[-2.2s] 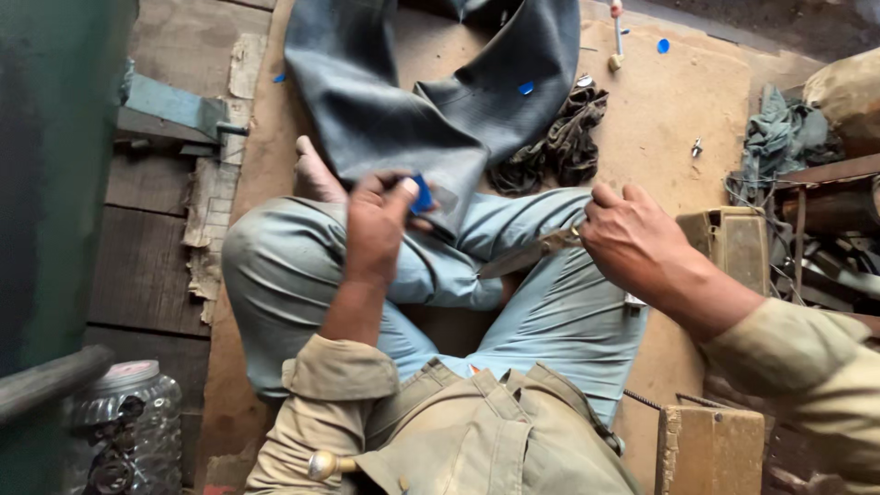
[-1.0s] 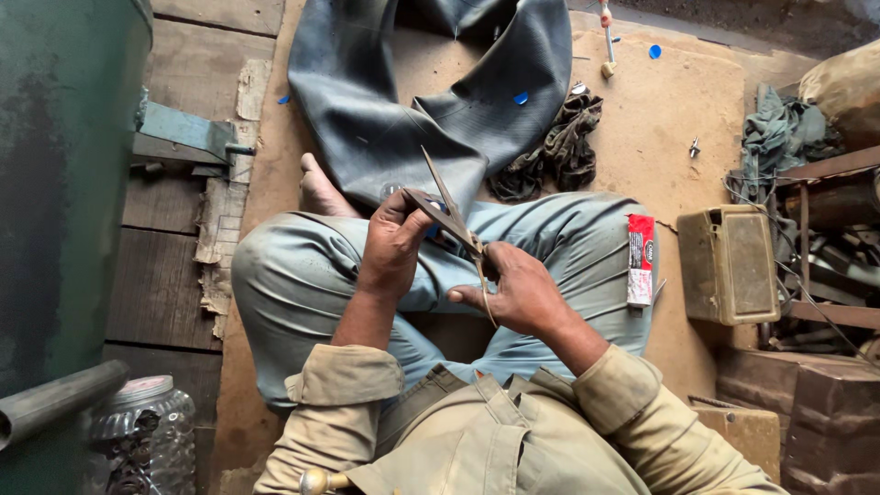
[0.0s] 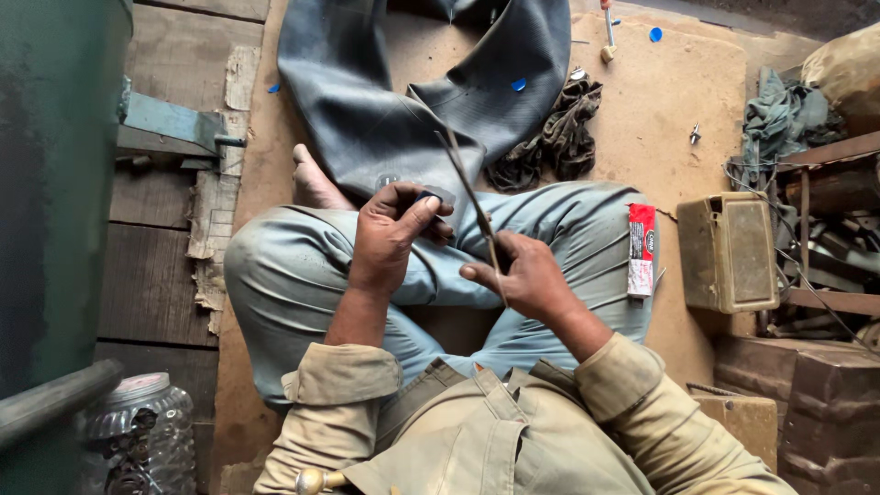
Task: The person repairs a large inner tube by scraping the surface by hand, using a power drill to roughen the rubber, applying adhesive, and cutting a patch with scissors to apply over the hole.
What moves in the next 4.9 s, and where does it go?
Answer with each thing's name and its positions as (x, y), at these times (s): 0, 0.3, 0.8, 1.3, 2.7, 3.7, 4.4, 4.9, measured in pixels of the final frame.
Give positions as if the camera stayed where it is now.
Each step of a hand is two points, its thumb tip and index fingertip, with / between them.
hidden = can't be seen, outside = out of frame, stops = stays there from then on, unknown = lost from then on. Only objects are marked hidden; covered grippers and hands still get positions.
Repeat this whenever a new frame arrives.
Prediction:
large metal scissors: (481, 220) (477, 226) (476, 234) (506, 215) (474, 223) (471, 220) (599, 268) (648, 286)
blue rectangular rubber patch: (437, 199) (417, 208) (429, 212) (442, 216) (432, 203) hidden (435, 211) (445, 215)
left hand: (428, 203)/(433, 196) (435, 206)/(442, 202) (442, 229)/(447, 228) (442, 218)/(448, 212) (426, 199)/(420, 195) (433, 203)/(432, 196) (434, 203)/(428, 189) (446, 212)/(446, 193)
right hand: (461, 273)/(499, 263) (470, 286)/(514, 262) (480, 295)/(519, 264) (492, 274)/(527, 255) (458, 271)/(501, 266) (453, 274)/(493, 250) (586, 220)/(590, 225) (648, 315)/(661, 319)

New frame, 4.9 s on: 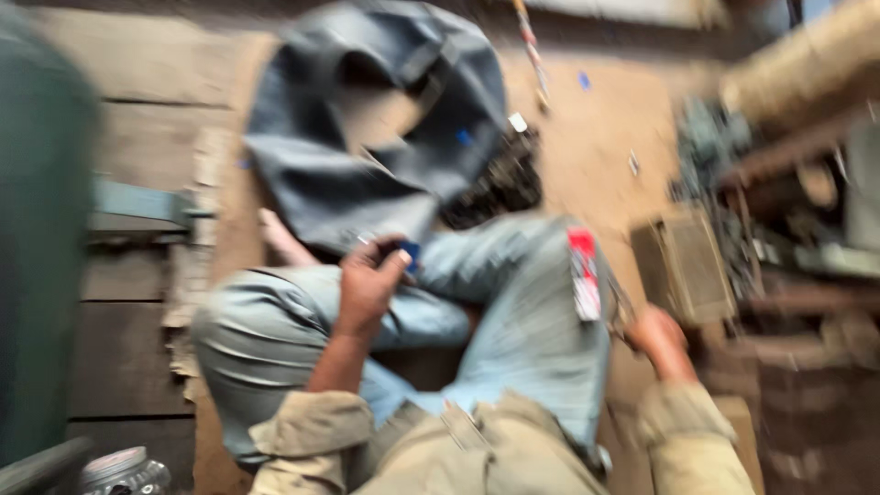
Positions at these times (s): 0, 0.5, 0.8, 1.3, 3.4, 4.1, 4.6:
blue rectangular rubber patch: (408, 256) (509, 285) (577, 289) (580, 281) stops
red and white adhesive tube: (584, 274) (625, 264) (633, 251) (622, 221) (692, 269) stops
red power drill: hidden hidden hidden hidden hidden (538, 296) (498, 298)
left hand: (407, 253)/(407, 236) (512, 279)/(512, 267) (576, 286)/(574, 274) (405, 285)/(385, 267) (370, 239)/(380, 232) (351, 241)/(366, 240) (351, 244)/(366, 250)
right hand: (624, 330)/(638, 333) (585, 297)/(613, 275) (631, 273)/(638, 260) (616, 257)/(636, 235) (789, 393)/(817, 371) (606, 326)/(561, 350) (554, 316)/(524, 350)

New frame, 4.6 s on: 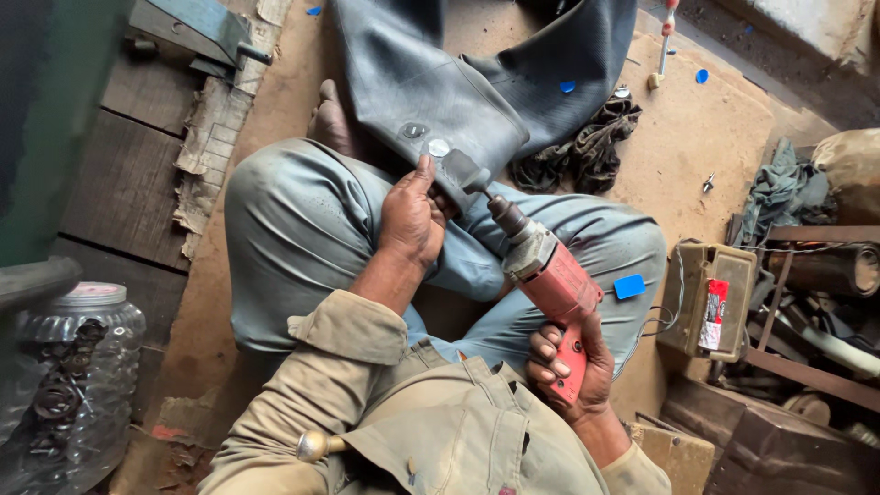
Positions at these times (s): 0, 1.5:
red power drill: (550, 275) (538, 259)
right hand: (598, 315)/(557, 336) (581, 288)/(543, 314)

